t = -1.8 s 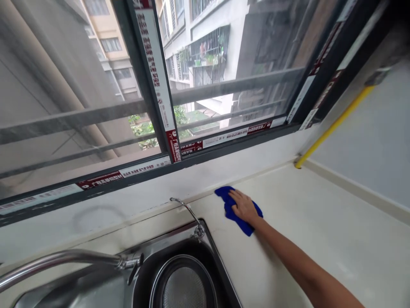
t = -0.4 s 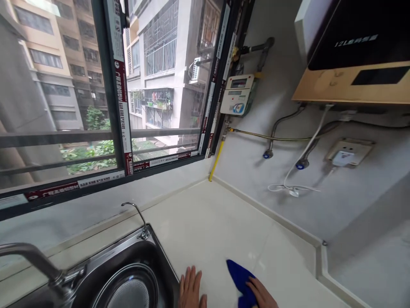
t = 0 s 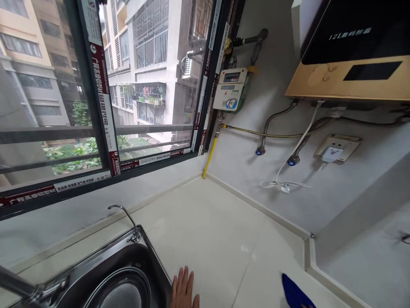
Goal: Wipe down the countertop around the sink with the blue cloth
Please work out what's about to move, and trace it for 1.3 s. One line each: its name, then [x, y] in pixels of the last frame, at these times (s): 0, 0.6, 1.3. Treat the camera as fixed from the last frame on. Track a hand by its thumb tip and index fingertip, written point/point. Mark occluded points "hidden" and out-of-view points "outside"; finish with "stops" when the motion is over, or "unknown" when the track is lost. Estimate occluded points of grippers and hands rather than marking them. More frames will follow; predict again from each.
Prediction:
blue cloth: [252, 269] [270, 253] [217, 210]
left hand: [192, 294]/[194, 274] [162, 241]/[152, 236] [168, 239]/[155, 235]

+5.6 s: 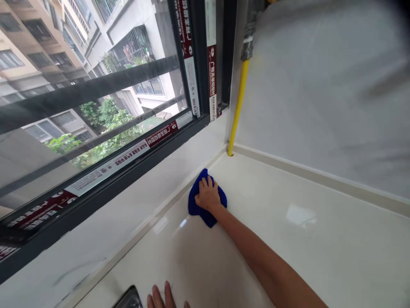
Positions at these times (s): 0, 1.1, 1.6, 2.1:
blue cloth: [206, 198] [209, 218] [209, 168] [169, 203]
right hand: [198, 195]/[200, 181] [213, 201]/[209, 202] [210, 166]/[210, 161] [164, 217]/[166, 207]

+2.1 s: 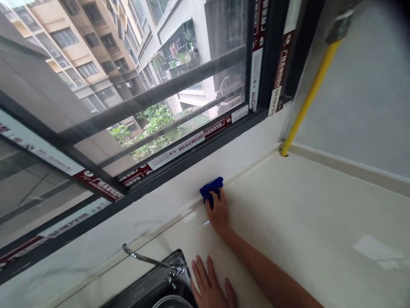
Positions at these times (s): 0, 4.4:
left hand: [220, 279]/[207, 260] outside/[242, 294]

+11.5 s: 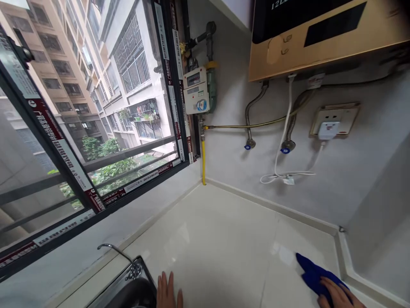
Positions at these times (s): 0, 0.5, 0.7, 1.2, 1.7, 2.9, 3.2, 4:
blue cloth: hidden [293, 241] [263, 224] [200, 216] [193, 256] outside outside outside

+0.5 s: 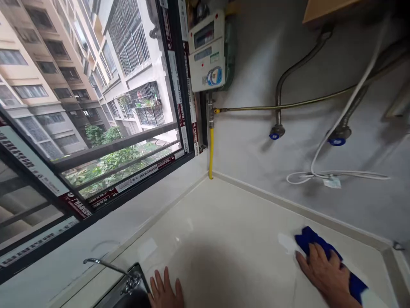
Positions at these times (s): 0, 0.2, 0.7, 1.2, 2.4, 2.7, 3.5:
blue cloth: [325, 256] [284, 230] [206, 217] [199, 269] outside outside outside
left hand: [173, 281]/[166, 269] [174, 280]/[166, 269] [175, 282]/[166, 269] [169, 281]/[161, 270] outside outside unknown
right hand: [301, 254]/[308, 244] [262, 226]/[271, 220] [194, 225]/[197, 214] [195, 291]/[187, 276] outside outside outside

